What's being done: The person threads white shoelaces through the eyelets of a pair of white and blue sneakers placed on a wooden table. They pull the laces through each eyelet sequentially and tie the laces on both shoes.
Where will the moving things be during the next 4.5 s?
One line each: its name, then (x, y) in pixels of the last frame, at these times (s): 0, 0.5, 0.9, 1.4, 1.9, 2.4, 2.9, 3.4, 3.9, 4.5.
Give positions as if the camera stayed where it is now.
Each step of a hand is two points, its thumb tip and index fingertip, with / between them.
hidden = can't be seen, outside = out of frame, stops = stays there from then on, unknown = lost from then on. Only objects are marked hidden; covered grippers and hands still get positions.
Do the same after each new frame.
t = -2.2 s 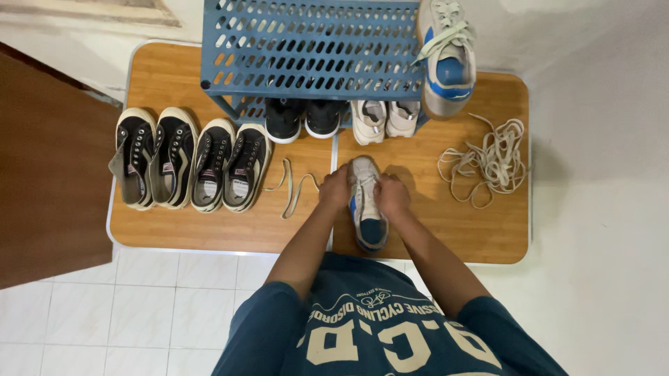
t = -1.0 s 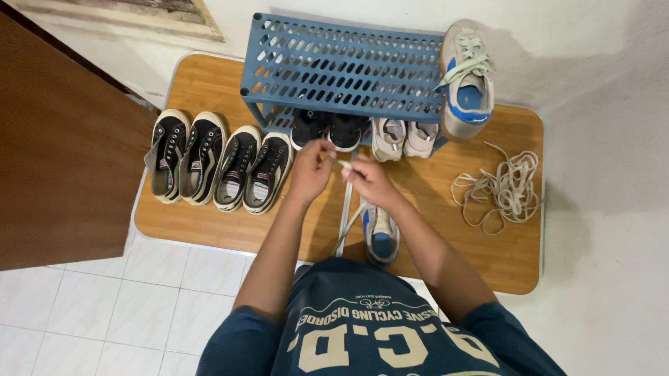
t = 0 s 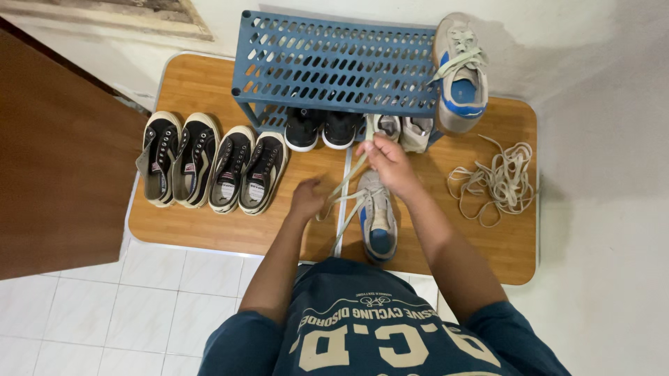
white shoelace: (350, 183) (347, 181) (349, 187) (352, 196) (341, 194) (341, 197) (341, 196) (342, 195) (343, 197) (384, 187)
left hand: (327, 193)/(323, 186) (343, 154)/(349, 155) (344, 162)/(343, 156) (358, 175)/(356, 172) (375, 195)/(372, 193) (374, 194)/(373, 192) (374, 194)/(373, 192) (372, 194)/(374, 193) (374, 200)/(372, 192) (369, 201)/(358, 198)
right hand: (366, 147)/(359, 158) (347, 176)/(346, 187) (360, 157)/(355, 166) (362, 171)/(365, 176) (386, 196)/(384, 192) (384, 197)/(381, 190) (384, 196)/(380, 190) (380, 195)/(379, 193) (380, 194)/(381, 193) (465, 174)/(467, 177)

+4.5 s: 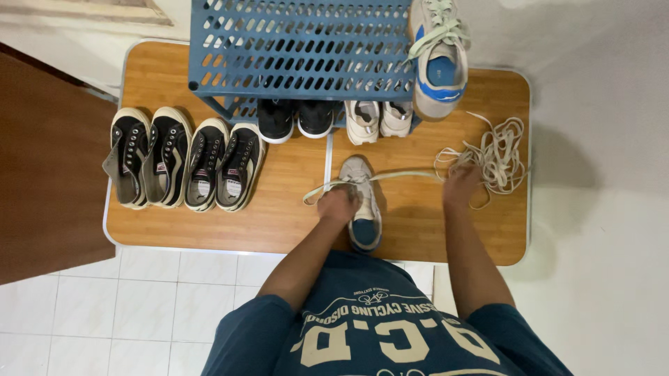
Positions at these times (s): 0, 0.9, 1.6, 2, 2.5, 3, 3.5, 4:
white shoelace: (376, 178) (385, 183) (395, 185) (404, 187) (391, 183) (391, 185) (391, 186) (351, 191)
left hand: (360, 196)/(349, 193) (350, 203)/(345, 204) (349, 205)/(341, 208) (358, 205)/(345, 199) (348, 196)/(347, 189) (351, 197)/(348, 194) (345, 191)/(343, 190) (288, 182)/(287, 183)
right hand: (462, 162)/(464, 164) (446, 185)/(455, 185) (424, 187)/(425, 186) (438, 173)/(444, 170) (366, 192)/(361, 187) (359, 195)/(358, 192) (362, 202)/(362, 191) (382, 198)/(390, 192)

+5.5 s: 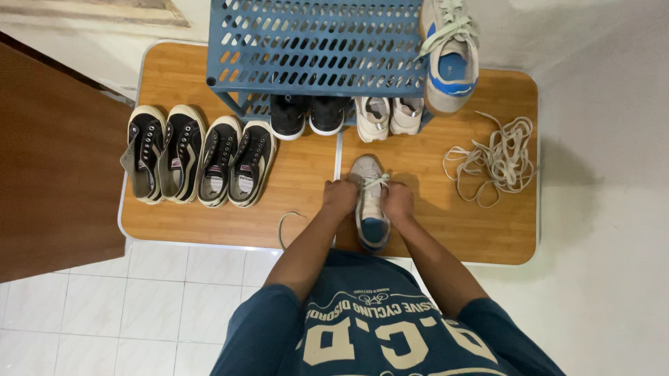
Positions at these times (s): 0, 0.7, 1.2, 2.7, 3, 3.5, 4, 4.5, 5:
white shoelace: (364, 184) (356, 192) (344, 205) (358, 172) (366, 184) (358, 175) (359, 180) (332, 188) (334, 185)
left hand: (352, 194)/(353, 192) (350, 193)/(347, 182) (352, 178)/(353, 183) (321, 167)/(319, 170) (372, 165)/(371, 167) (334, 164)/(335, 159) (356, 176)/(353, 170) (369, 184)/(367, 179) (370, 181)/(370, 179)
right hand: (383, 188)/(386, 191) (384, 183)/(388, 180) (358, 193)/(356, 193) (393, 171)/(390, 176) (378, 171)/(377, 177) (389, 173)/(390, 177) (381, 181)/(384, 183) stops

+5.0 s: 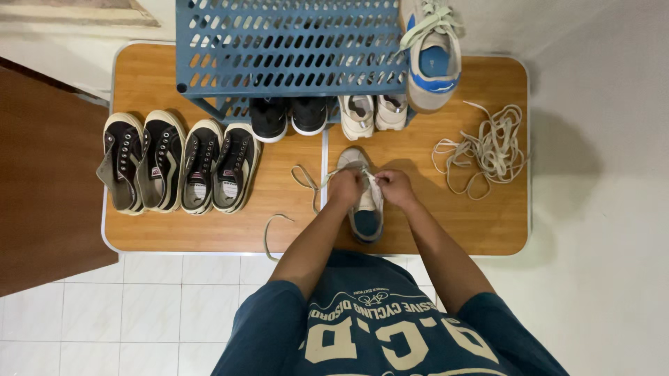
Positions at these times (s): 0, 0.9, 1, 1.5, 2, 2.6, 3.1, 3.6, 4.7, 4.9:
white shoelace: (324, 186) (359, 180) (366, 176) (353, 179) (378, 180) (361, 183) (370, 180) (371, 184) (348, 191) (347, 190)
left hand: (360, 181)/(360, 178) (356, 191)/(347, 169) (353, 190)/(340, 171) (353, 197)/(344, 199) (346, 195)/(337, 197) (350, 191)/(343, 177) (345, 186)/(340, 185) (349, 192)/(339, 184) (341, 196)/(344, 191) (342, 196)/(344, 191)
right hand: (377, 180)/(375, 177) (396, 172)/(393, 171) (421, 171)/(418, 167) (387, 175)/(387, 163) (452, 193)/(456, 191) (379, 182)/(377, 179) (408, 184)/(410, 186) (408, 175)/(409, 173) (347, 192)/(349, 191) (348, 192)/(349, 192)

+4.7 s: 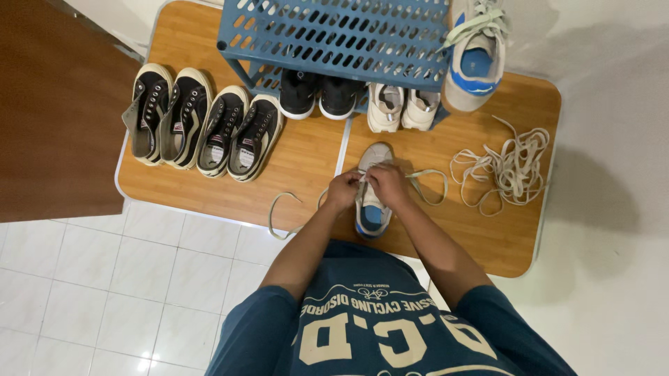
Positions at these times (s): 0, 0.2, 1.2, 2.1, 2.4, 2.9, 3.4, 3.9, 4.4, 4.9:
left hand: (357, 183)/(361, 178) (358, 182)/(361, 178) (329, 158)/(330, 158) (343, 185)/(340, 180) (354, 189)/(356, 184) (332, 207)/(331, 199) (367, 176)/(364, 166) (365, 184)/(367, 174) (363, 186)/(360, 184) (359, 190)/(354, 189)
right hand: (366, 177)/(369, 176) (368, 177)/(368, 177) (395, 181)/(399, 175) (394, 179)/(397, 178) (396, 178)/(398, 180) (398, 175)/(402, 181) (393, 181)/(399, 181) (399, 178)/(402, 184) (374, 185)/(395, 181) (376, 189)/(395, 182)

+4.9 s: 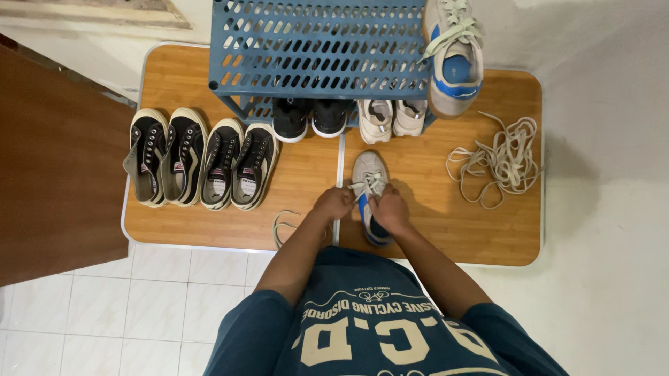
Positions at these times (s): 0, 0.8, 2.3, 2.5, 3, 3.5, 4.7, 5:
white shoelace: (360, 189) (338, 189) (358, 178) (361, 189) (341, 180) (339, 184) (360, 182) (381, 182)
left hand: (354, 201)/(350, 200) (323, 180)/(322, 185) (339, 166)/(337, 164) (356, 179)/(357, 166) (368, 182)/(365, 181) (371, 183)/(372, 181) (370, 191)/(358, 179) (363, 189)/(355, 192)
right hand: (370, 198)/(388, 189) (391, 191)/(393, 191) (396, 183)/(396, 187) (387, 186)/(391, 192) (386, 187)/(388, 184) (386, 184)/(386, 183) (402, 181)/(399, 177) (464, 180)/(465, 175)

